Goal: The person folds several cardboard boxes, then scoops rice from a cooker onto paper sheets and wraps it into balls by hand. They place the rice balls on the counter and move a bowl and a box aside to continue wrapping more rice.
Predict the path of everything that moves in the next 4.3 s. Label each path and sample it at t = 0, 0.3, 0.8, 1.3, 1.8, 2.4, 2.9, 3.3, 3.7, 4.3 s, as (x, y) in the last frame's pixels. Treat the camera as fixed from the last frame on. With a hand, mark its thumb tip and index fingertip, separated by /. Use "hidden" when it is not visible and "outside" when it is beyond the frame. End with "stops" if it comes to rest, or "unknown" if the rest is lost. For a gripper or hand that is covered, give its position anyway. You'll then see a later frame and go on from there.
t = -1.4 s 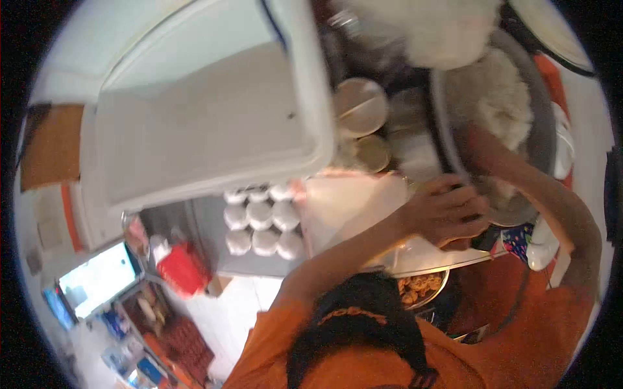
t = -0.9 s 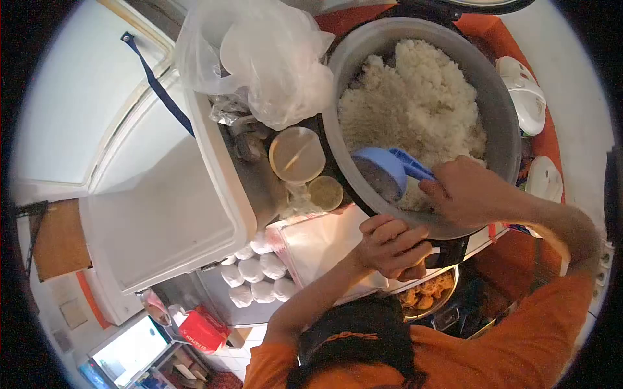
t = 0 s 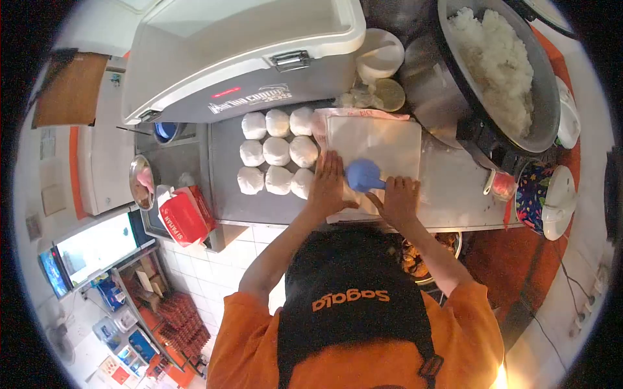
blue plastic rice scoop: (364, 175) (370, 165) (441, 167) stops
white paper rice wrapper: (375, 156) (375, 156) (375, 156) (371, 162) (370, 152) (371, 159) (373, 154) (370, 158) (368, 153) (327, 213)
left hand: (358, 204)/(337, 156) (356, 205)/(336, 160) (349, 214)/(351, 197) (353, 198)/(351, 190) (344, 167)/(341, 157) (371, 187)/(376, 167) (370, 160)/(370, 142) (349, 184)/(352, 177) (350, 167)/(349, 162) (321, 200)/(326, 185)
right hand: (374, 186)/(391, 175) (373, 179)/(391, 182) (416, 197)/(433, 181) (383, 199)/(384, 192) (393, 169)/(389, 164) (408, 187)/(413, 180) (395, 171)/(392, 160) (395, 184)/(390, 173) (385, 166)/(386, 159) (346, 220)/(357, 181)

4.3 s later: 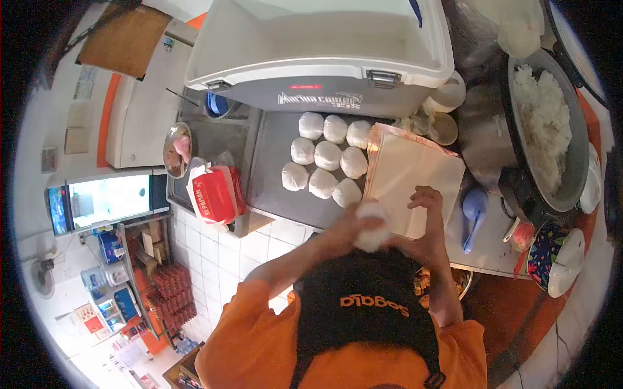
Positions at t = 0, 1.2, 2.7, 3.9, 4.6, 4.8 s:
blue plastic rice scoop: (475, 207) (519, 89) (553, 128) (476, 205) (471, 208) (471, 208)
white paper rice wrapper: (371, 226) (292, 125) stops
left hand: (373, 213)/(377, 200) (529, 124)/(505, 73) (499, 98)/(487, 71) (386, 232)/(389, 199) (395, 212)/(394, 201) (387, 193)/(385, 181)
right hand: (391, 236)/(411, 203) (536, 122)/(539, 114) (561, 158)/(555, 174) (472, 217)/(481, 221) (421, 221)/(423, 213) (435, 200)/(432, 195)

